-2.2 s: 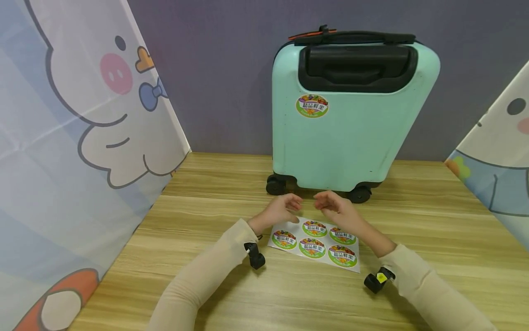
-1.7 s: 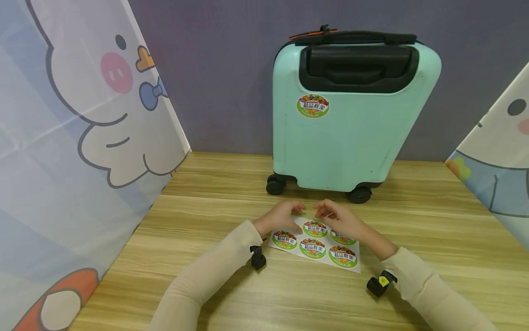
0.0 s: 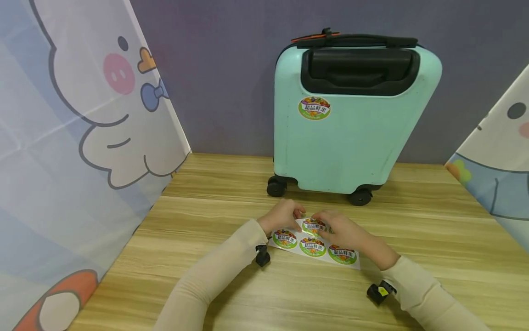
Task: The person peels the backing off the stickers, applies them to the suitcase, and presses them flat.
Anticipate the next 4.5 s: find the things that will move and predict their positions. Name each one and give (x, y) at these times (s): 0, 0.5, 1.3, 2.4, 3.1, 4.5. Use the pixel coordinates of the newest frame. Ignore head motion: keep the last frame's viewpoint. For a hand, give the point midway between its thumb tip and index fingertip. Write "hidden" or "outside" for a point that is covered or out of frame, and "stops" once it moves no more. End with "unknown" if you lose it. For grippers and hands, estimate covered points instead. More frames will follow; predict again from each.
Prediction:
left hand: (305, 225) (302, 222) (304, 213) (306, 217) (304, 218) (302, 218)

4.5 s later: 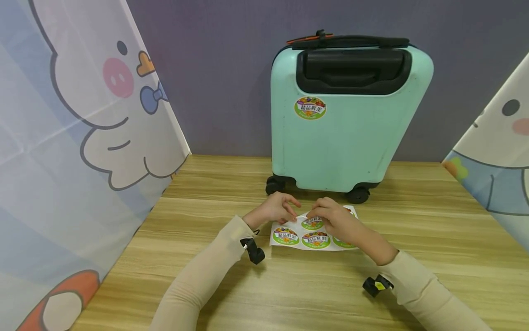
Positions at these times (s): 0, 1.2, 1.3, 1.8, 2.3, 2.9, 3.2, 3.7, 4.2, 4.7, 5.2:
white sticker backing sheet: (316, 231) (314, 233) (313, 234) (309, 238) (304, 242) (302, 245) stops
oval fruit sticker: hidden hidden hidden (336, 231) (333, 237) (331, 241) stops
right hand: (316, 220) (318, 215) (318, 215) (319, 216) (319, 216) (321, 215) (321, 214) (321, 213) (322, 212) (321, 211) (324, 202)

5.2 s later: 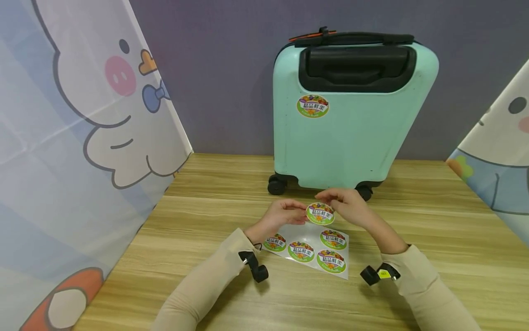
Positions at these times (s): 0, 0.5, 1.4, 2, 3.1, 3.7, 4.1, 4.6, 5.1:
oval fruit sticker: (321, 213) (322, 203) (327, 184) (330, 171) (339, 145) (343, 133) (346, 123) (350, 115) (353, 111)
left hand: (307, 213) (310, 204) (313, 186) (316, 174) (325, 151) (330, 141) (333, 132) (338, 127) (343, 125)
right hand: (326, 200) (330, 189) (337, 167) (342, 153) (351, 127) (357, 116) (362, 107) (367, 100) (368, 98)

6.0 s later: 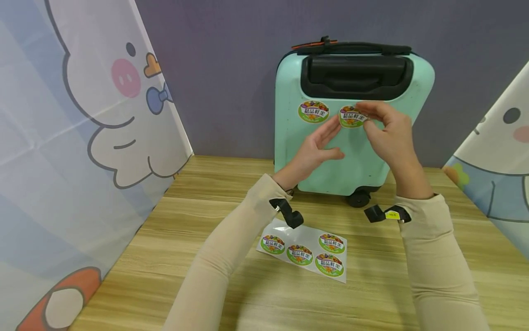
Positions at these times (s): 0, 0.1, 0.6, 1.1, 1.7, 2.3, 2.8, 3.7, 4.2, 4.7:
right hand: (368, 107) (368, 108) (377, 106) (373, 106) (364, 111) (364, 112) (365, 107) (347, 116) (367, 113) (364, 103)

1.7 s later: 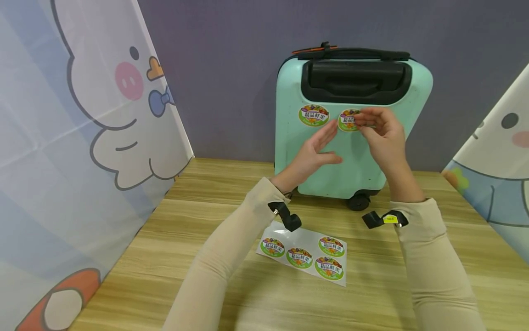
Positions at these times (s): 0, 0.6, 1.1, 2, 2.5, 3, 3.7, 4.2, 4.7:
left hand: (341, 137) (337, 137) (330, 139) (329, 141) (329, 141) (332, 145) (331, 148) (329, 165) (326, 190)
right hand: (364, 115) (364, 116) (364, 111) (347, 120) (366, 116) (363, 107) (346, 115) (349, 138) (346, 169)

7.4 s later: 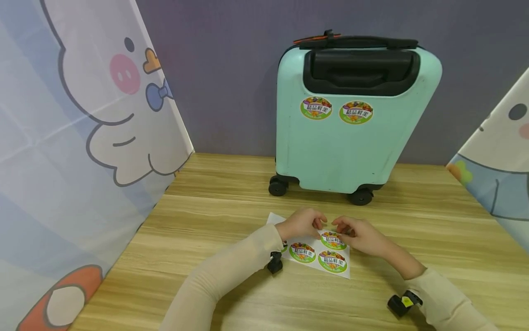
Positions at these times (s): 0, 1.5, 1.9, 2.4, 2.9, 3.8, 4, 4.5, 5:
oval fruit sticker: (334, 240) (331, 235) (329, 234) (330, 231) stops
left hand: (327, 233) (324, 233) (323, 229) (322, 224) (322, 220) (319, 221) stops
right hand: (338, 235) (330, 237) (328, 236) (327, 234) (329, 232) (332, 227) stops

